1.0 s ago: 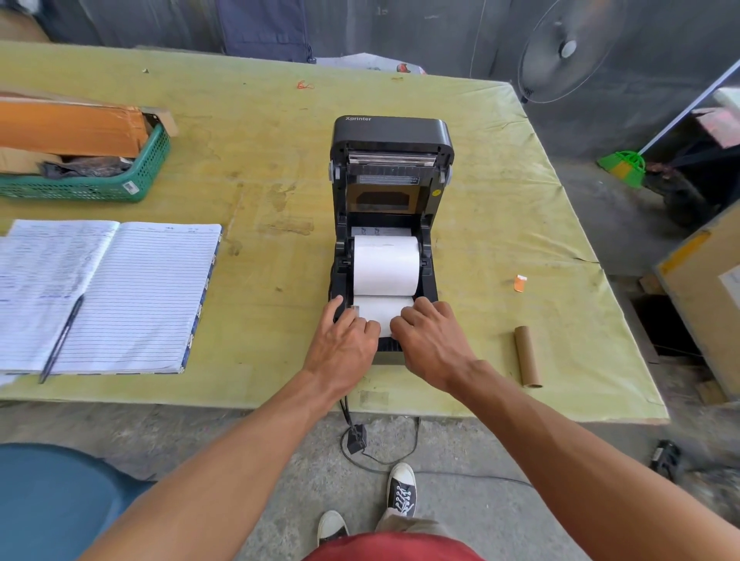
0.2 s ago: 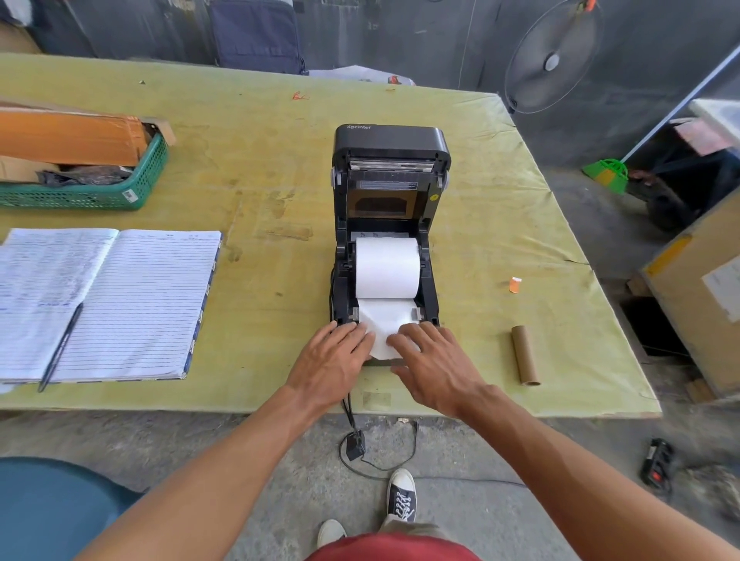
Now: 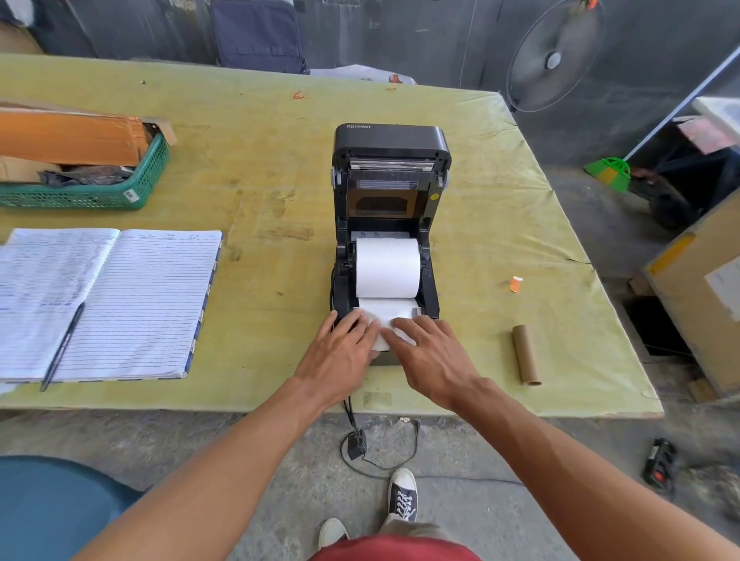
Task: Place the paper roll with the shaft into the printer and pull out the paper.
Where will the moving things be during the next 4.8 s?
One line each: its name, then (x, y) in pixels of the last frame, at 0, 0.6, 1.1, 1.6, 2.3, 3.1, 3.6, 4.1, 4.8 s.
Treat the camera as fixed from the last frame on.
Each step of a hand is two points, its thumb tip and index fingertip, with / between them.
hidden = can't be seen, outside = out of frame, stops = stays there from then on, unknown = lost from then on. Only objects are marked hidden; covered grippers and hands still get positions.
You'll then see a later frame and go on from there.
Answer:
white paper strip of the label roll: (385, 318) (379, 326) (384, 330) (383, 331) (386, 326) (388, 340) (389, 347) (392, 346) (390, 357)
left hand: (371, 350)/(371, 320) (363, 347)/(369, 336) (355, 342)/(371, 334) (355, 349)/(367, 337) (368, 356)/(367, 354) (350, 383)/(375, 350) (348, 403)/(374, 366) (373, 398)/(379, 360) (375, 345)/(380, 309)
right hand: (408, 359)/(391, 330) (401, 322)/(366, 300) (390, 308)/(360, 301) (387, 304)/(356, 301) (411, 355)/(399, 337) (431, 380)/(409, 346) (427, 392)/(411, 366) (438, 376)/(406, 350) (415, 356)/(407, 322)

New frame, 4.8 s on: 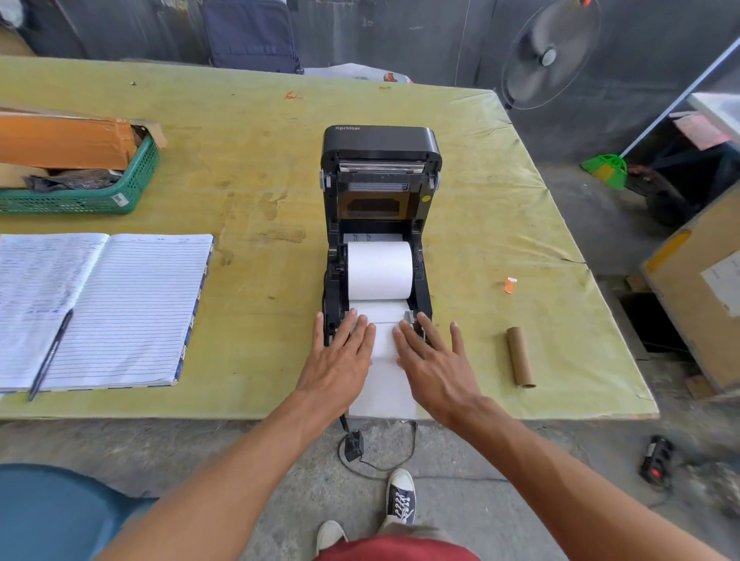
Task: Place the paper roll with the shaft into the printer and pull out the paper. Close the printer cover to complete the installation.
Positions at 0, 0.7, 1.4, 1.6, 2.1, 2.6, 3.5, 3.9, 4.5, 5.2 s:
black hinged printer cover: (379, 172) (379, 172) (379, 172) (380, 174) (378, 169) (382, 193) (381, 288) (381, 289) (381, 285) (381, 283)
left hand: (366, 350)/(371, 313) (365, 345)/(366, 311) (345, 288)/(348, 257) (331, 195)/(314, 164) (339, 149)/(338, 181) (337, 198)/(331, 228) (327, 316)/(316, 351) (333, 320)/(320, 334) (331, 323)/(325, 335) (334, 320)/(317, 324)
right hand: (407, 360)/(399, 326) (397, 347)/(395, 314) (423, 293)/(419, 300) (443, 209)/(448, 196) (429, 148)/(435, 183) (436, 207)/(458, 218) (440, 312)/(456, 338) (434, 318)/(438, 340) (434, 318)/(431, 335) (433, 317)/(431, 333)

